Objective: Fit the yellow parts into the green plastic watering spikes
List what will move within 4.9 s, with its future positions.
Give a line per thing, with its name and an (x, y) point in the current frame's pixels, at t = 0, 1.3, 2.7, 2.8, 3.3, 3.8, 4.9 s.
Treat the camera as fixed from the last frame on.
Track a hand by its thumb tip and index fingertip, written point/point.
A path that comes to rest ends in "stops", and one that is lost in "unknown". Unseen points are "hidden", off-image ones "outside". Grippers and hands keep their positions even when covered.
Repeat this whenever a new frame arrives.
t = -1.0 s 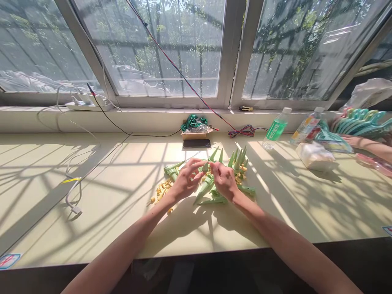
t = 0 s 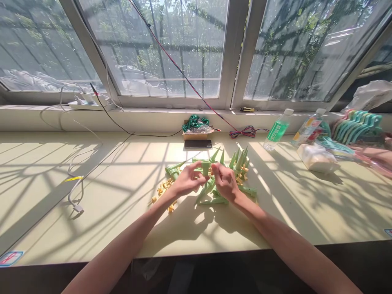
green plastic watering spike: (206, 170) (205, 170) (208, 161) (208, 162) (206, 170) stops
left hand: (211, 180)/(206, 169) (203, 163)/(206, 174) (207, 170)/(209, 162) (206, 166)/(205, 160) (207, 165)/(209, 166) (209, 175)/(208, 163) (208, 168)/(208, 175)

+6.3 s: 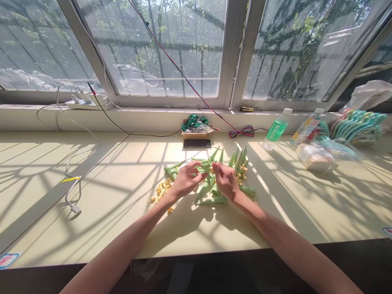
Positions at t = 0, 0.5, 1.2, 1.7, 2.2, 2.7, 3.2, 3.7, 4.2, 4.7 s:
left hand: (209, 174)/(205, 167) (204, 165)/(202, 170) (207, 170)/(207, 177) (206, 174)/(211, 168) (206, 165)/(204, 180) (210, 175)/(206, 175) (208, 174)/(208, 166) (206, 169)/(204, 162) (198, 158)/(203, 178) (202, 161)/(207, 181)

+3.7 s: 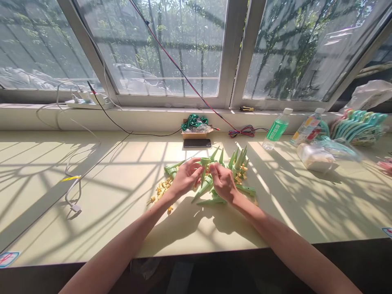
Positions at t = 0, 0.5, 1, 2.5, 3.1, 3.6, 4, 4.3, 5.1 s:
green plastic watering spike: (204, 171) (204, 165) (203, 167) (205, 169) (207, 172) (206, 173) (205, 178) (204, 179) (204, 167)
left hand: (206, 168)/(203, 162) (198, 158)/(203, 178) (202, 160)/(207, 181) (205, 164)/(208, 178) (211, 174)/(209, 173) (210, 171)/(206, 169) (209, 170)/(210, 166) (209, 170)/(210, 164) (201, 170)/(199, 164)
right hand: (211, 166)/(211, 176) (213, 166)/(212, 175) (213, 168)/(213, 176) (213, 167)/(213, 176) (213, 165)/(215, 176) (210, 167)/(214, 179) (212, 167)/(211, 180) (212, 167)/(211, 180) (213, 167)/(210, 164)

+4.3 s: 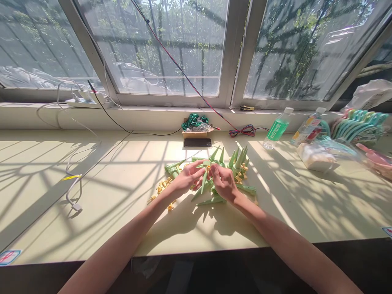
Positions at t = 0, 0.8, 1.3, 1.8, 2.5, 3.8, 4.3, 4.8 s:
green plastic watering spike: (204, 178) (204, 166) (201, 166) hidden hidden hidden hidden hidden
small yellow valve part: hidden hidden hidden hidden (186, 202) (202, 170) (203, 169) (205, 169)
left hand: (210, 169)/(210, 163) (201, 170)/(199, 163) (197, 171)/(196, 164) (200, 170)/(197, 172) (185, 204)/(184, 205) (200, 173)/(200, 174) (198, 170)/(200, 172) (197, 170)/(196, 164)
right hand: (212, 167)/(211, 180) (213, 167)/(211, 163) (208, 171)/(206, 170) (208, 171)/(206, 171) (208, 171)/(206, 171) (204, 172)/(202, 170) (207, 170)/(205, 169) (209, 168)/(208, 171)

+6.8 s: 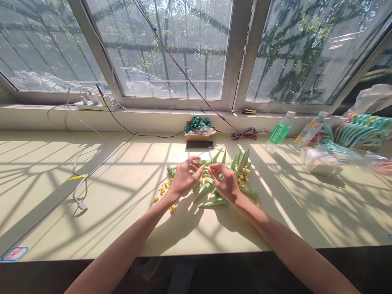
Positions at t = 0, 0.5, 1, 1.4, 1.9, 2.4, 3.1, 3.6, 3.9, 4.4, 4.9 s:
green plastic watering spike: (197, 176) (201, 169) stops
left hand: (204, 167)/(202, 159) (207, 172)/(203, 159) (208, 173)/(204, 159) (207, 171)/(203, 158) (207, 172)/(204, 158) stops
right hand: (210, 170)/(209, 170) (210, 169)/(209, 170) (212, 167)/(211, 172) (209, 170)/(210, 166) (211, 169)/(210, 170) (210, 169)/(211, 169) (212, 167)/(212, 175) (211, 168)/(210, 174) (212, 166)/(211, 175) (210, 169)/(210, 172) (212, 166)/(213, 178)

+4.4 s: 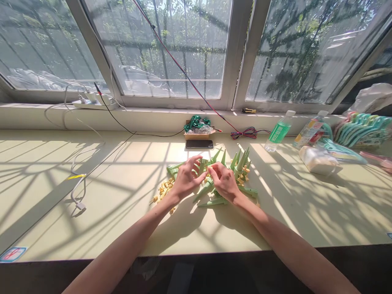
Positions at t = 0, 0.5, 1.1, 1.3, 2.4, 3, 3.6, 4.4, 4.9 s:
left hand: (206, 173)/(204, 158) (207, 174)/(205, 159) (206, 173)/(204, 159) (207, 173)/(204, 159) (206, 172)/(204, 158) (207, 174)/(205, 159) (208, 175)/(205, 160) (208, 165)/(205, 166) (208, 166)/(206, 167)
right hand: (209, 169)/(209, 171) (212, 166)/(212, 177) (210, 170)/(210, 171) (210, 169)/(211, 173) (210, 169)/(210, 172) (212, 168)/(211, 175) (212, 166)/(214, 177) (216, 163)/(216, 176) (213, 165)/(213, 177)

